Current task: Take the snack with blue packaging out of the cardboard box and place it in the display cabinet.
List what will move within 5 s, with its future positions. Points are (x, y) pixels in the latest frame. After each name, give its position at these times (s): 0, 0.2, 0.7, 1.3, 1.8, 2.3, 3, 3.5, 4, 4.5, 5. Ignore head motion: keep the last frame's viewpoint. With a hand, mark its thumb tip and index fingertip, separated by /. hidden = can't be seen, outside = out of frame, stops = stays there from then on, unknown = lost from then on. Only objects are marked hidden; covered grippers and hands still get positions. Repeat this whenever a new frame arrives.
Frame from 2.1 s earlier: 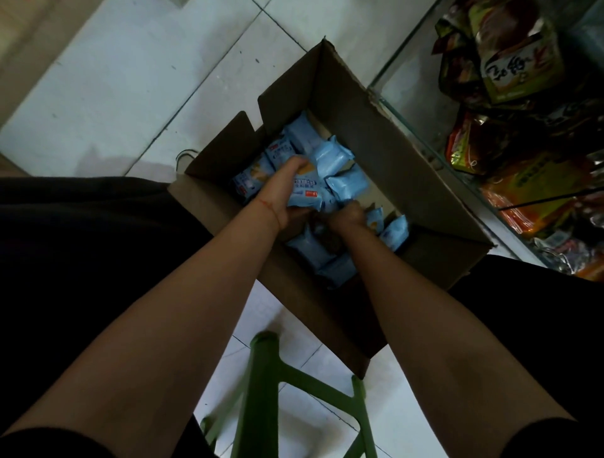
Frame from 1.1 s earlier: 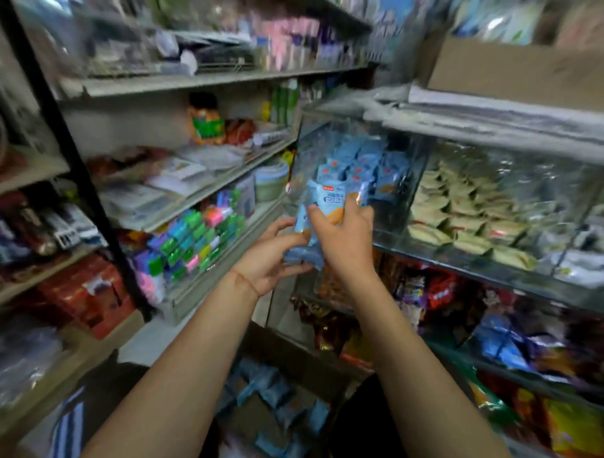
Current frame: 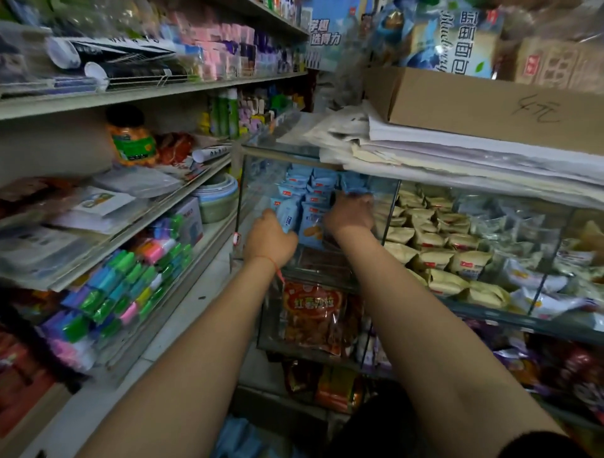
blue snack packet: (334, 205) (340, 204) (350, 202) (350, 208) (350, 215) hidden hidden hidden hidden hidden hidden
blue snack packet: (234, 438) (234, 438) (234, 438) (234, 438) (234, 438) (234, 438) (234, 438) (234, 438) (234, 438) (234, 438) (238, 450)
left hand: (293, 231)/(280, 221) (290, 227)/(278, 219) (292, 229)/(280, 220) (299, 221)/(283, 212) (302, 223)/(297, 205) (305, 241)/(297, 239) (301, 232)/(296, 235) (236, 405)/(229, 407) outside outside (219, 435)/(216, 445)
right hand: (334, 208)/(349, 195) (334, 205)/(350, 201) (331, 218)/(343, 209) (336, 202)/(350, 189) (288, 210)/(312, 204) (338, 204)/(350, 183) (324, 212)/(339, 190) (239, 389)/(245, 380) outside outside outside/(245, 436)

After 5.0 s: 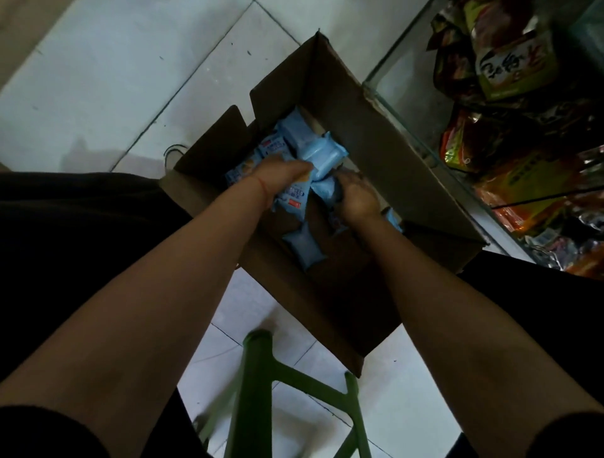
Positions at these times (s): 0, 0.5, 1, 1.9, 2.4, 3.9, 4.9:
blue snack packet: (294, 195) (290, 180) hidden hidden hidden hidden hidden
left hand: (312, 164)/(302, 170) (289, 148)/(304, 157) unknown
right hand: (332, 207)/(337, 175) (333, 181)/(327, 193) unknown

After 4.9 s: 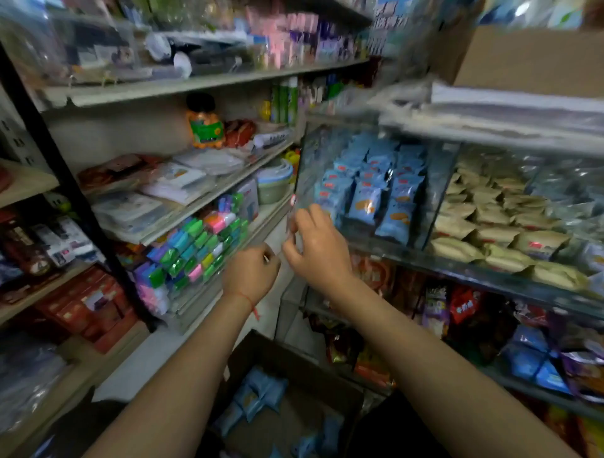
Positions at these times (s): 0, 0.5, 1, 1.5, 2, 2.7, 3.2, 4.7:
blue snack packet: hidden hidden (242, 403) (248, 381) (255, 257) (330, 188) (324, 202) (324, 202)
blue snack packet: hidden hidden (250, 383) (264, 367) (282, 253) (369, 198) (354, 212) (355, 220)
left hand: (275, 255)/(273, 263) (243, 403)/(238, 399) (252, 412)/(247, 399) (262, 386)/(253, 375) (249, 250)/(227, 227) (346, 203)/(332, 177) (336, 213)/(312, 196) (350, 226)/(346, 210)
right hand: (290, 235)/(296, 229) (264, 390)/(266, 383) (251, 405)/(244, 392) (262, 369)/(270, 366) (287, 246)/(273, 248) (358, 203)/(372, 180) (349, 217)/(364, 193) (375, 205)/(383, 176)

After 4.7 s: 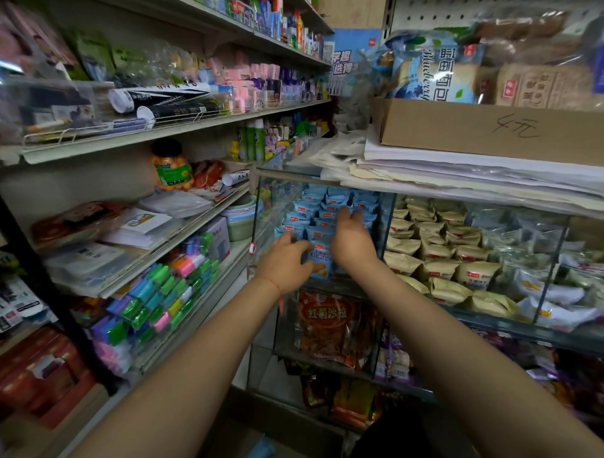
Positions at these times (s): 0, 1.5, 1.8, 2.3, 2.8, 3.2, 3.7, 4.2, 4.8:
blue snack packet: outside outside outside outside outside outside (228, 451) (222, 450) (211, 360)
blue snack packet: (255, 455) (255, 455) (255, 455) (255, 455) (255, 455) (255, 455) (252, 452) (258, 457) (253, 348)
left hand: (314, 261)/(311, 244) (320, 264)/(318, 231) (319, 262)/(315, 229) (239, 377)/(232, 385) outside outside (235, 441)/(226, 450) (224, 431)/(220, 446) (195, 326)/(218, 332)
right hand: (338, 238)/(343, 210) (354, 227)/(363, 211) (349, 210)/(351, 197) (253, 363)/(258, 351) outside outside (252, 448)/(252, 428) outside/(261, 451) (252, 340)/(235, 341)

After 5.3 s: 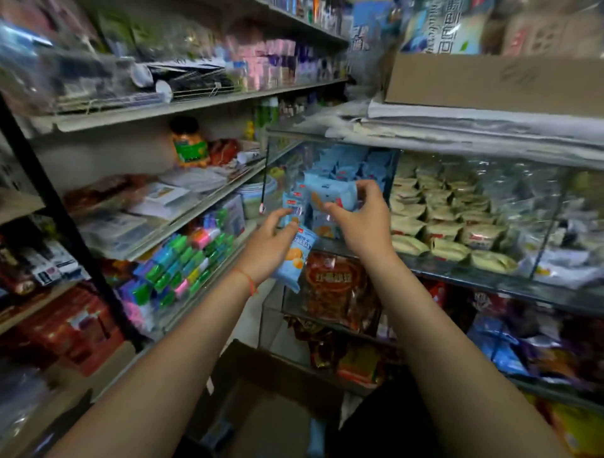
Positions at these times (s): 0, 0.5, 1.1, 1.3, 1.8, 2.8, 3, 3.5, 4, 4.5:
blue snack packet: (295, 257) (297, 251) (294, 247) (293, 243) (321, 221) (354, 213) (360, 211) hidden hidden hidden
blue snack packet: (330, 193) (348, 184) (362, 176) hidden hidden hidden hidden hidden hidden hidden
blue snack packet: (317, 437) (317, 437) (317, 437) (317, 437) (317, 437) (317, 437) (317, 437) (314, 425) (312, 413) (274, 417)
blue snack packet: outside outside outside outside outside outside outside outside (259, 455) (237, 421)
left hand: (297, 220)/(295, 208) (308, 222)/(294, 229) (307, 216)/(298, 226) (299, 211)/(300, 219) (319, 186)/(314, 188) (320, 244)/(317, 230) (279, 250)/(276, 233) (254, 416)/(249, 426) outside (250, 426)/(243, 419)
right hand: (326, 201)/(346, 190) (356, 188)/(358, 172) (357, 210)/(365, 186) (356, 188)/(355, 167) (314, 210)/(318, 186) (344, 206)/(344, 188) (311, 224)/(310, 216) (294, 421)/(294, 404) (296, 428)/(301, 415) (268, 429)/(271, 415)

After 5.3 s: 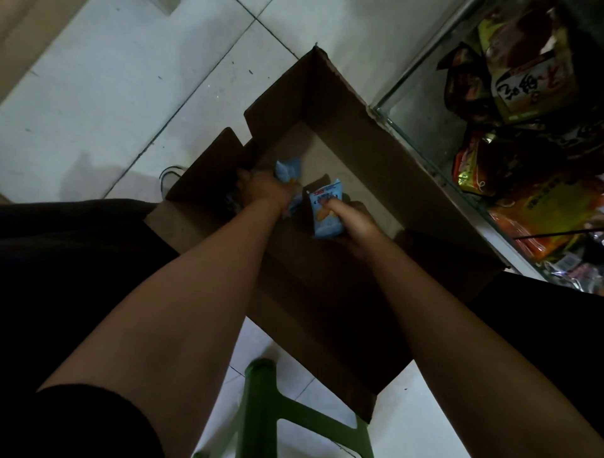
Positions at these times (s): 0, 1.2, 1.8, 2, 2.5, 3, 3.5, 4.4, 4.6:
blue snack packet: (327, 210) (400, 196) hidden hidden hidden hidden hidden hidden hidden
blue snack packet: (289, 179) (287, 99) hidden hidden hidden hidden hidden hidden hidden
blue snack packet: (236, 198) (271, 228) hidden hidden hidden hidden hidden hidden hidden
left hand: (301, 187)/(265, 176) (314, 70)/(329, 144) unknown
right hand: (318, 200)/(329, 205) (385, 153)/(335, 137) unknown

